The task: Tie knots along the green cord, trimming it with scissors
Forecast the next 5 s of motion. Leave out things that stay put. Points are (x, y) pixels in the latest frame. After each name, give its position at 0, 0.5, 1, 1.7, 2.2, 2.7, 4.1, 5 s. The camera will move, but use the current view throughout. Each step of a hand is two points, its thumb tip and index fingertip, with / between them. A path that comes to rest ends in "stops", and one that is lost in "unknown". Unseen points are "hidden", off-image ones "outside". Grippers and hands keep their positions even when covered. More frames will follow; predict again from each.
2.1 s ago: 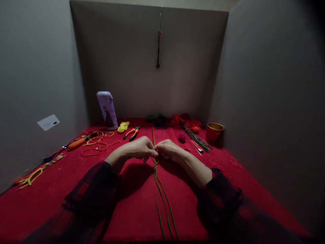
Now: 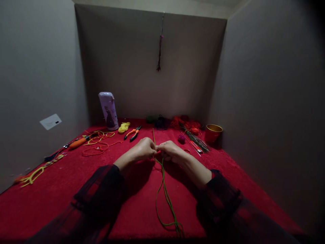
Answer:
green cord: (163, 178) (164, 177) (161, 176) (156, 178) (160, 179) (158, 178) (156, 181) (163, 177)
left hand: (155, 153)/(155, 156) (155, 145)/(153, 149) (156, 149)/(155, 152) (157, 148)/(156, 150) (155, 152)/(153, 155) (155, 144)/(152, 150) (158, 148)/(155, 149) (157, 147)/(155, 151)
right hand: (155, 149)/(159, 152) (156, 148)/(161, 153) (158, 149)/(161, 155) (155, 141)/(157, 151) (155, 149)/(161, 153) (158, 152)/(164, 153) outside unknown

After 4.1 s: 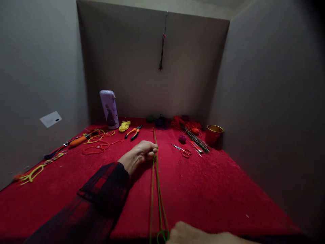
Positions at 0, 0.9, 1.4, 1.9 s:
green cord: (156, 180) (163, 177) (154, 160) (154, 160)
left hand: (159, 147)/(156, 148) (157, 146)/(156, 150) (130, 122)/(124, 122) (120, 106)/(113, 104)

